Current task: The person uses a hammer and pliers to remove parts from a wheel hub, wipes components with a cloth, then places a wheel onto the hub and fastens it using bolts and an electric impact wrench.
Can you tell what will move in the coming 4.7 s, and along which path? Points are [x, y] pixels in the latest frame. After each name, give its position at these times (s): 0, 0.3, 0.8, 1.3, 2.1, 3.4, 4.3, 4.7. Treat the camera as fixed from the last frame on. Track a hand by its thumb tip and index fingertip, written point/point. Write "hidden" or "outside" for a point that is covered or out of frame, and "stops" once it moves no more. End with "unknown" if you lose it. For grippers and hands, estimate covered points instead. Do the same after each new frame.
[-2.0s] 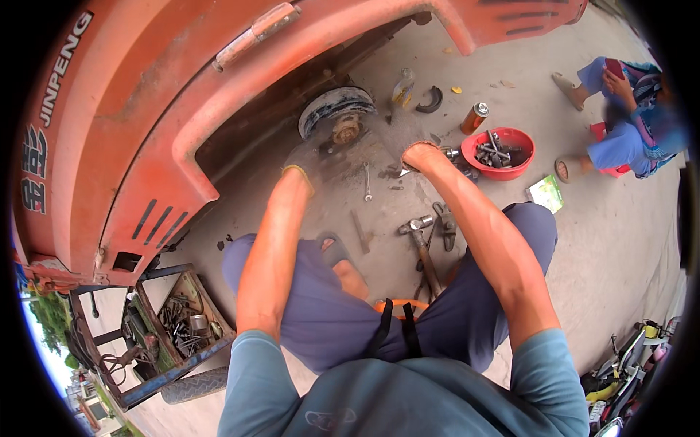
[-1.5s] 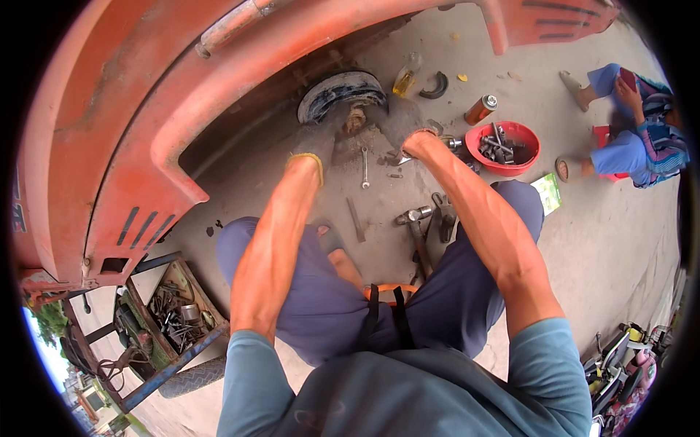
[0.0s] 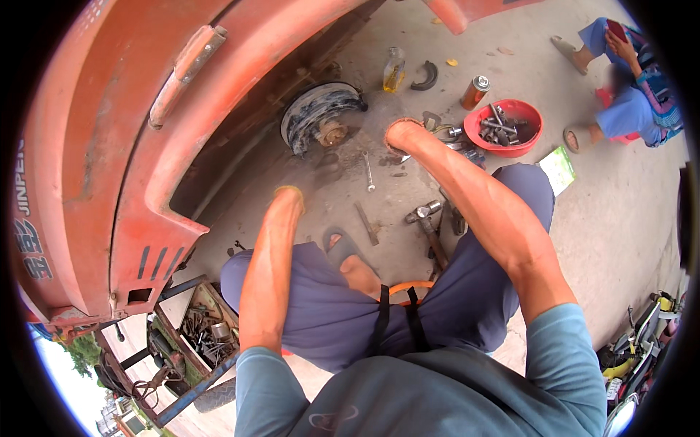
ball-peen hammer with wooden handle: [432, 235] [432, 235] [432, 235] [435, 237] [440, 216] [478, 193] stops
flat steel chisel: [366, 224] [366, 224] [366, 224] [365, 215] [322, 115] [327, 117] [347, 119] [344, 116]
left hand: [318, 147]/[324, 153] [321, 141]/[328, 149] [348, 180]/[348, 197] [379, 216]/[360, 214] [342, 115]/[353, 108] [325, 116]/[336, 112] [362, 128]/[359, 120] [359, 132]/[362, 124]
right hand: [337, 120]/[360, 110] [342, 117]/[362, 109] [435, 206]/[447, 201] [436, 252]/[443, 248] [424, 218]/[431, 221] [440, 200]/[450, 211] [431, 163]/[437, 184] [435, 169]/[437, 179]

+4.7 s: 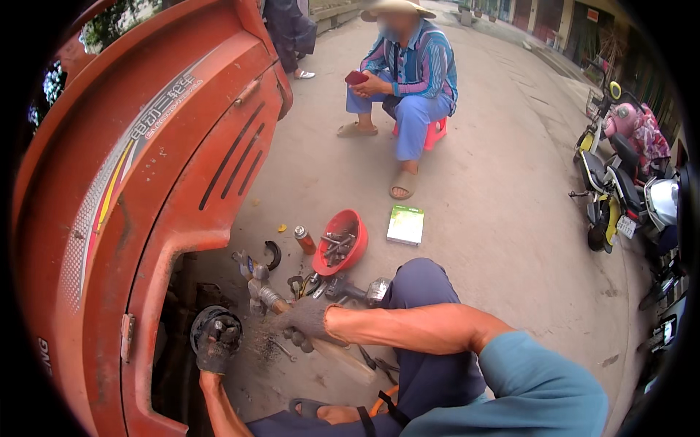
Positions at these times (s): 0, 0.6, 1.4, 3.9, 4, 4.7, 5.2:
ball-peen hammer with wooden handle: [295, 318] [292, 318] [277, 312] [267, 324] [283, 318] [359, 349] [355, 352]
flat steel chisel: [218, 328] [215, 333] [222, 329] hidden hidden [325, 382] [325, 382]
left hand: [233, 331]/[232, 326] [224, 333]/[228, 330] [238, 327]/[236, 324] [236, 324]/[234, 309] [234, 322]/[232, 310] [303, 351]/[295, 351] [230, 367]/[237, 354]
right hand: [272, 325]/[282, 329] [269, 326]/[286, 338] [265, 333]/[274, 325] [264, 325]/[277, 313] [275, 321]/[289, 312] [359, 354]/[361, 349] [354, 362]/[354, 354]

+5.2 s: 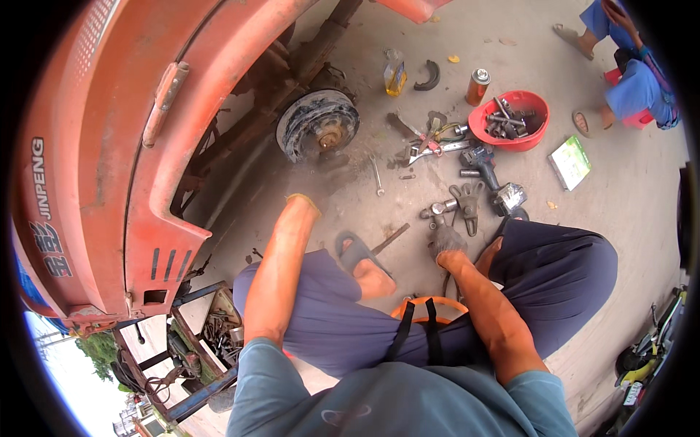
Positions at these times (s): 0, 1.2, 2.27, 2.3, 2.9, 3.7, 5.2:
ball-peen hammer with wooden handle: [444, 232] [446, 238] [460, 238] [461, 241] [456, 237] [426, 227] [429, 227]
left hand: [316, 171]/[331, 157] [294, 210]/[286, 219] [306, 237]/[304, 236] [307, 236]/[305, 235] [387, 203]/[386, 199] [393, 211]/[390, 211] [397, 218]/[397, 218]
right hand: [434, 240]/[439, 231] [431, 237]/[439, 220] [466, 266]/[475, 260] [465, 266]/[473, 262] [455, 248]/[461, 241] [416, 226]/[432, 232] [419, 228]/[434, 230]

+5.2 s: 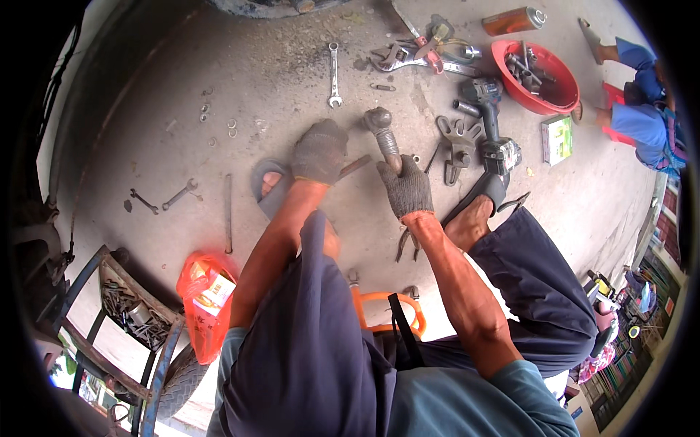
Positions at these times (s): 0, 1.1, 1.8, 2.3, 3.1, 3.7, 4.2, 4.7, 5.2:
ball-peen hammer with wooden handle: [394, 164] [397, 171] [388, 161] [390, 164] [404, 223] stops
left hand: [340, 140]/[338, 140] [339, 139]/[336, 136] [346, 135]/[341, 132] [341, 132]/[337, 131] [405, 152]/[338, 172] [461, 353]/[496, 325] [299, 14]/outside outside outside
right hand: [380, 164]/[395, 167] [385, 171]/[395, 178] [376, 160]/[391, 166] [378, 166]/[390, 168] [441, 206]/[412, 153] [532, 247]/[527, 285] [493, 142]/[465, 161] [536, 165]/[497, 177] [598, 205]/[551, 197]

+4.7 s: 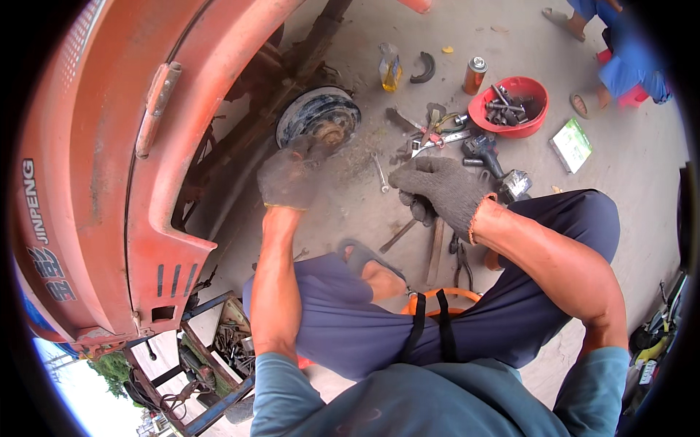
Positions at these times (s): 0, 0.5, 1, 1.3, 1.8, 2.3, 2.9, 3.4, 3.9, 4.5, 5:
left hand: [319, 150]/[313, 143] [314, 146]/[306, 138] [309, 149]/[299, 144] [320, 146]/[307, 141] [322, 148]/[309, 139] [326, 150]/[322, 148] [338, 162]/[332, 144] [312, 169]/[300, 170] [330, 137]/[309, 153] [312, 114]/[304, 132] [296, 106]/[278, 109]
right hand: [396, 177]/[399, 189] [419, 173]/[417, 184] [432, 169]/[430, 185] [435, 176]/[429, 188] [437, 175]/[435, 189] [429, 189]/[433, 205] [398, 218]/[395, 172] [365, 238]/[369, 229] [425, 252]/[427, 249] [662, 313]/[659, 316] unknown

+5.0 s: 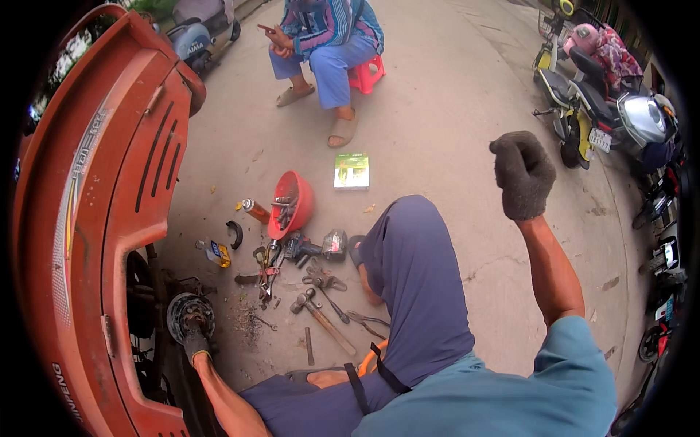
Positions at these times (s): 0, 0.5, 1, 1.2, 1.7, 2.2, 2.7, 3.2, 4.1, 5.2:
ball-peen hammer with wooden handle: [323, 319] [323, 319] [323, 319] [323, 319] [323, 319] [326, 316] [215, 343] [204, 345] [312, 343] [349, 329]
left hand: [191, 320]/[187, 329] [195, 317]/[212, 328] [201, 316]/[214, 328] [199, 316]/[213, 328] [208, 310]/[217, 323] [224, 348]/[212, 339] [211, 345]/[208, 338] [210, 346]/[207, 337] [206, 331]/[193, 318] [213, 324]/[187, 316]
right hand: [498, 140]/[493, 151] [327, 371]/[328, 364] [329, 357]/[333, 349] [331, 357]/[336, 348] [366, 318]/[363, 317] [349, 324]/[356, 316] [254, 342]/[252, 321] [239, 341]/[233, 319] [339, 339]/[343, 340] [379, 313]/[381, 313]

